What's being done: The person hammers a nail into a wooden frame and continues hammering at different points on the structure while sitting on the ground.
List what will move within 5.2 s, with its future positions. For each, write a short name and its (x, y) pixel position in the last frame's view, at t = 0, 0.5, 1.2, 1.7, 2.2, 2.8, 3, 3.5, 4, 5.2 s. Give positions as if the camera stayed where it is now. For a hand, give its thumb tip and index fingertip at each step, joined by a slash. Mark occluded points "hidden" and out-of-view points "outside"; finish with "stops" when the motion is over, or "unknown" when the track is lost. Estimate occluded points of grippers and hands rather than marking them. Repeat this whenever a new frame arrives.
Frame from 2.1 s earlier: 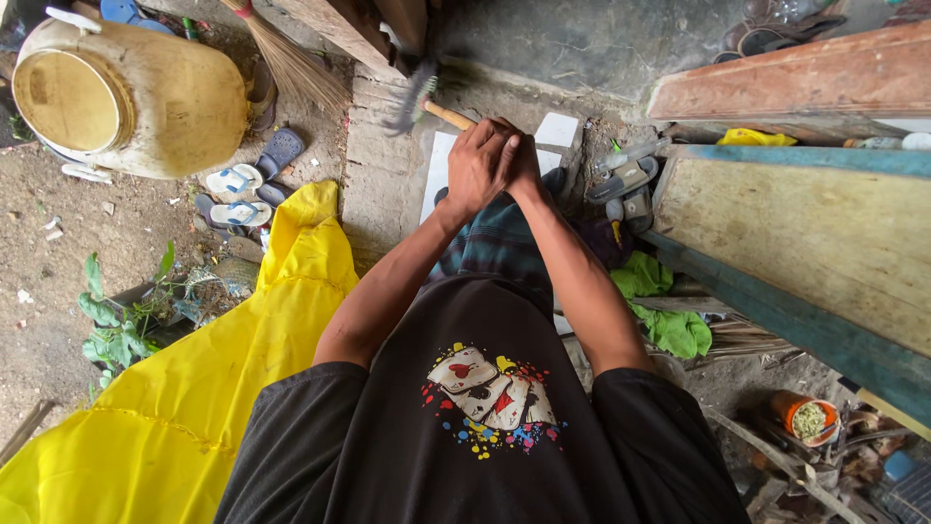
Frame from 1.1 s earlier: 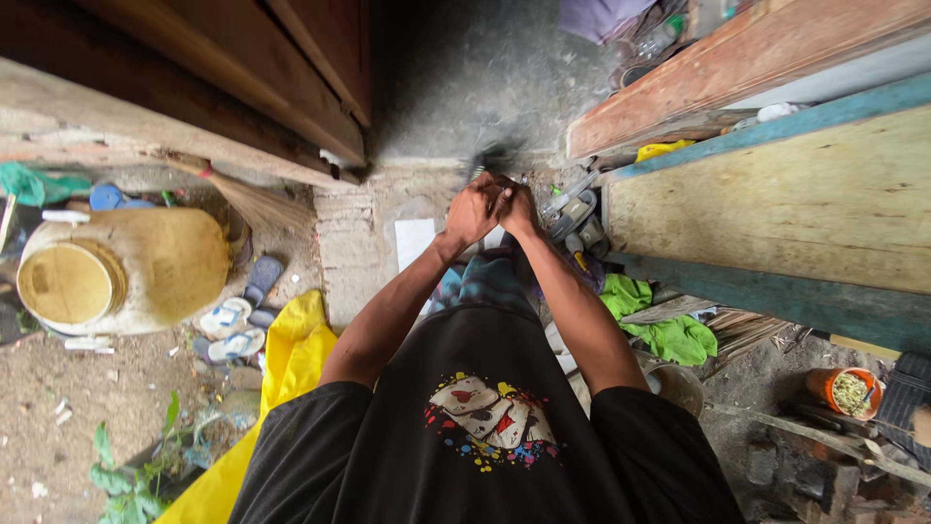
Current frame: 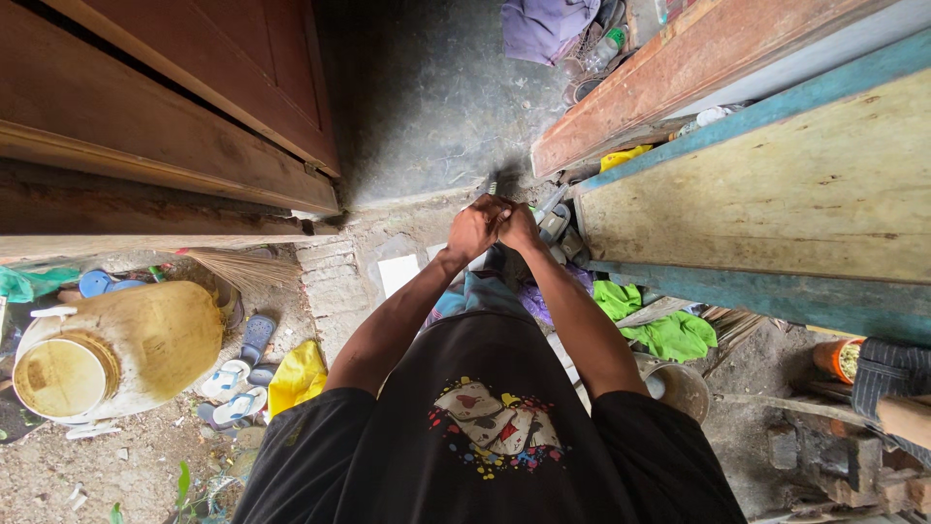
wooden-handled broom with dark bristles: (492, 188) (472, 198) (444, 220) (483, 205) (374, 258) (447, 220) (413, 230) (362, 261) (353, 272) (296, 331)
left hand: (509, 214)/(505, 213) (517, 216)/(516, 213) (506, 219)/(498, 221) (457, 224)/(454, 226) (435, 255)/(432, 255) (423, 255)/(424, 249) (413, 256)/(411, 249) (412, 263)/(409, 255) (416, 262)/(413, 256) (400, 298)/(392, 287)
right hand: (494, 212)/(490, 200) (501, 211)/(494, 203) (487, 217)/(477, 212) (460, 218)/(458, 218) (427, 253)/(419, 245) (426, 246)/(427, 248) (417, 253)/(420, 253) (411, 260)/(404, 259) (407, 264)/(412, 262) (386, 305)/(380, 299)

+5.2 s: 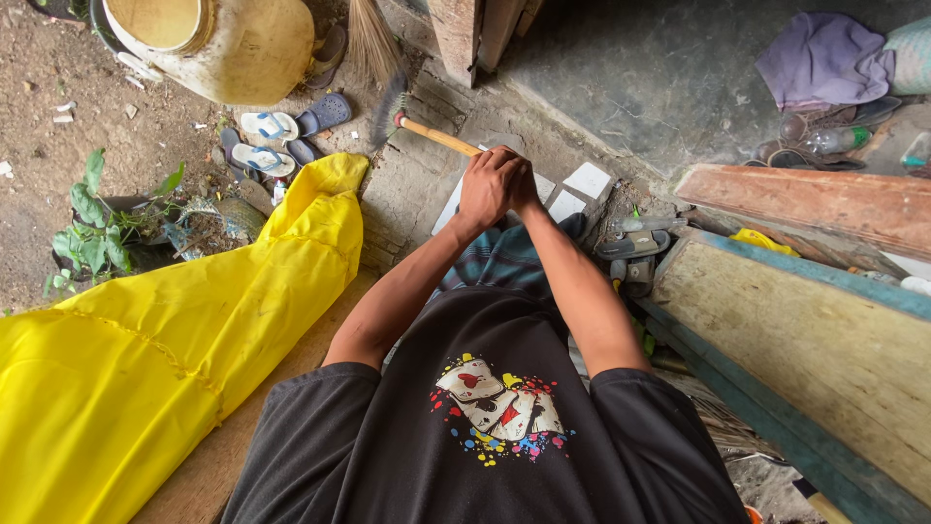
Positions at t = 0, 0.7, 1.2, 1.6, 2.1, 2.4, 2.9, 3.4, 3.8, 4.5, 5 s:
wooden-handled broom with dark bristles: (406, 124) (436, 120) (454, 128) (427, 102) (496, 136) (571, 126) (630, 133) (664, 136) (688, 161) (696, 201) (658, 137)
left hand: (521, 175)/(522, 159) (475, 173)/(474, 166) (476, 162)/(475, 154) (476, 168)/(475, 161) (527, 170)/(524, 163) (575, 153)/(570, 149) (633, 183)/(626, 182) (666, 188)/(661, 184) (671, 196)/(669, 192) (666, 204)/(664, 199) (677, 198)/(665, 196)
right hand: (492, 171)/(489, 161) (461, 175)/(457, 164) (460, 165)/(456, 150) (459, 171)/(456, 157) (501, 170)/(505, 161) (548, 155)/(549, 154) (604, 174)/(604, 167) (632, 179)/(634, 173) (639, 188)/(643, 181) (640, 196)/(641, 194) (639, 193)/(646, 183)

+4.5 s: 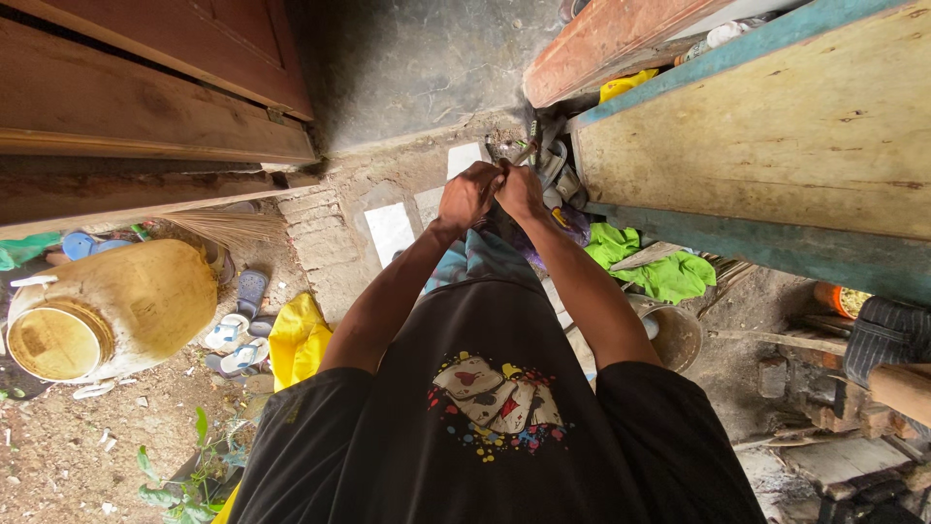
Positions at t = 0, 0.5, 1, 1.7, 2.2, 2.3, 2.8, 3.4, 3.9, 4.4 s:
wooden-handled broom with dark bristles: (529, 146) (457, 131) (509, 122) (510, 120) (488, 133) (504, 132) (484, 130) (504, 138) (499, 125) (518, 137)
left hand: (502, 177)/(500, 172) (504, 168)/(497, 170) (495, 152)/(497, 145) (501, 150)/(498, 151) (503, 167)/(503, 160) (502, 162)/(502, 156) (507, 173)/(507, 166) (499, 175)/(498, 169) (486, 160)/(485, 159) (490, 170)/(489, 168)
right hand: (495, 173)/(496, 169) (492, 172)/(491, 159) (491, 150)/(496, 151) (493, 154)/(497, 152) (499, 166)/(502, 161) (498, 162)/(503, 164) (499, 170)/(498, 157) (493, 170)/(494, 162) (481, 159)/(483, 151) (484, 169)/(486, 164)

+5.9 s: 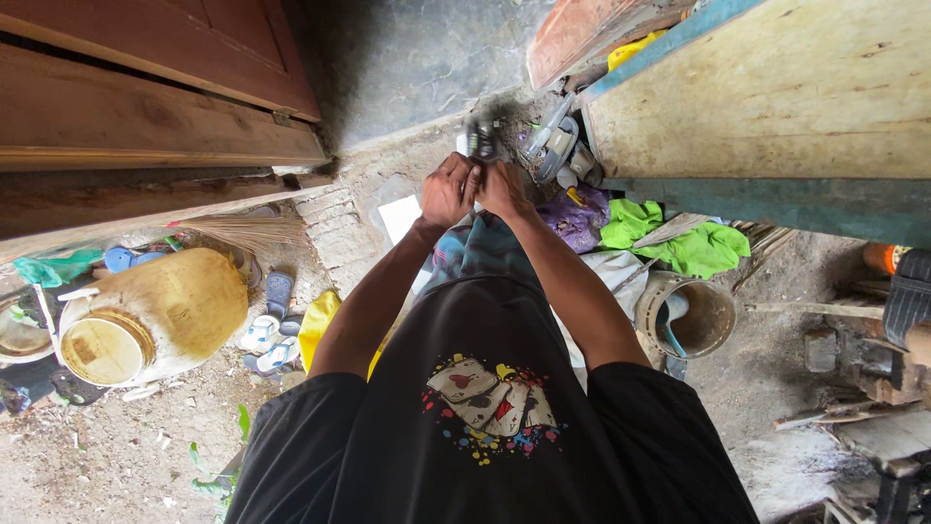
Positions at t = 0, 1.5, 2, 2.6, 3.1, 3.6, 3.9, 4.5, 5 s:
wooden-handled broom with dark bristles: (474, 141) (438, 156) (390, 195) (394, 186) (349, 225) (278, 298) (321, 262) (302, 300) (336, 259)
left hand: (477, 169)/(475, 171) (441, 193)/(439, 194) (443, 209)/(437, 213) (424, 216)/(421, 213) (381, 242)/(377, 234) (359, 263)/(348, 258) (354, 271)/(346, 267) (364, 268)/(358, 266) (367, 272)/(360, 267)
right hand: (471, 172)/(476, 170) (441, 193)/(444, 188) (438, 208)/(432, 196) (425, 209)/(416, 200) (383, 231)/(382, 225) (354, 265)/(347, 263) (358, 261)/(355, 255) (366, 270)/(369, 265) (369, 268)/(368, 258)

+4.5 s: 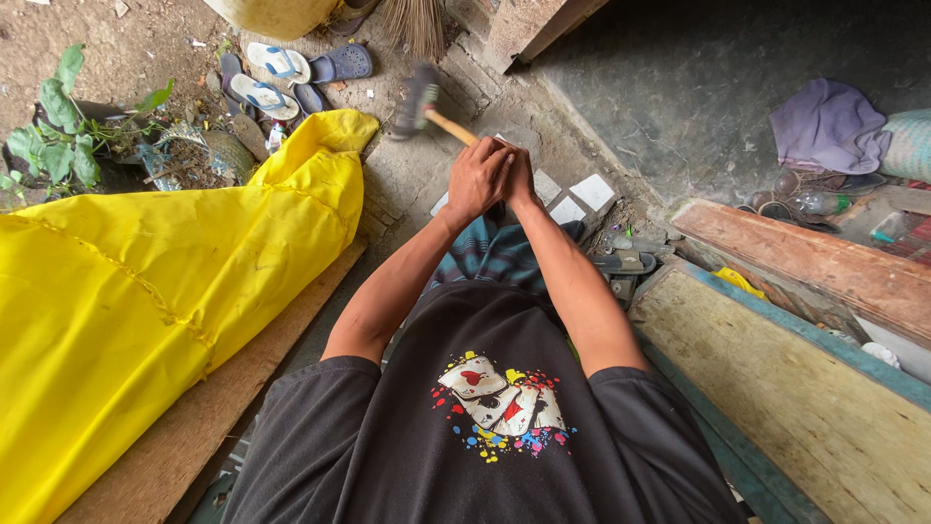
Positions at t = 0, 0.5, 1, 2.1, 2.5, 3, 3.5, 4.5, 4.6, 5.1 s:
wooden-handled broom with dark bristles: (431, 114) (494, 125) (576, 186) (586, 221) (606, 283) (537, 240) (524, 240) (463, 220) (485, 233) (368, 176)
left hand: (512, 160)/(509, 153) (513, 166)/(513, 156) (523, 200)/(532, 189) (591, 288)/(590, 282) (581, 297)/(581, 293) (551, 290)/(548, 286) (526, 283)/(531, 276) (440, 255)/(440, 251) (439, 250)/(441, 246) (434, 240)/(432, 235)
right hand: (484, 157)/(488, 157) (491, 160)/(496, 152) (520, 185)/(524, 185) (566, 261)/(566, 262) (563, 279)/(561, 278) (525, 270)/(532, 264) (508, 263)/(517, 258) (439, 240)/(443, 234) (446, 239)/(447, 229) (431, 223)/(436, 219)

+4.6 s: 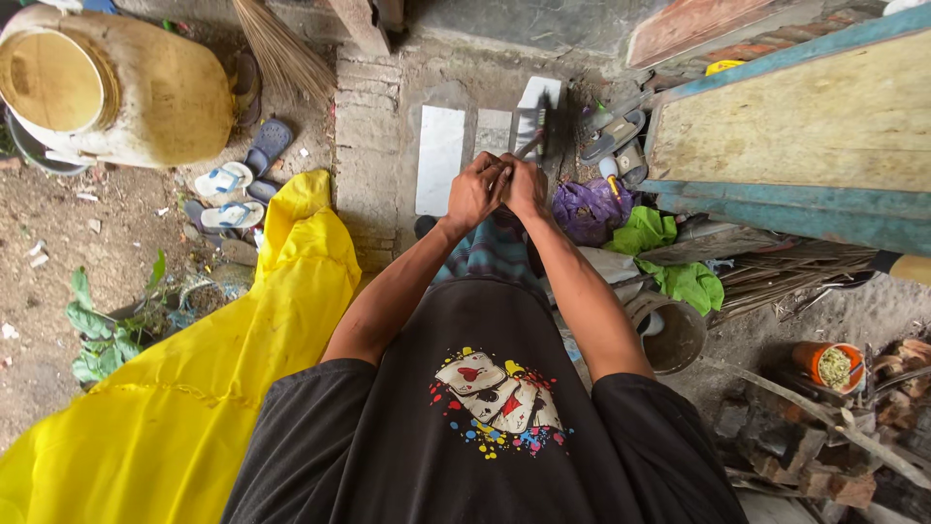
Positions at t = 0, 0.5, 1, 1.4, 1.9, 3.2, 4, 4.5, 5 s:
wooden-handled broom with dark bristles: (537, 135) (407, 152) (548, 129) (512, 92) (613, 48) outside outside outside outside
left hand: (508, 171)/(507, 169) (502, 161)/(496, 161) (515, 145)/(515, 142) (565, 109)/(558, 107) (605, 60)/(597, 60) outside outside outside outside
right hand: (502, 169)/(497, 161) (479, 167)/(481, 161) (508, 145)/(506, 140) (530, 117)/(533, 118) (575, 72)/(579, 77) outside outside outside outside

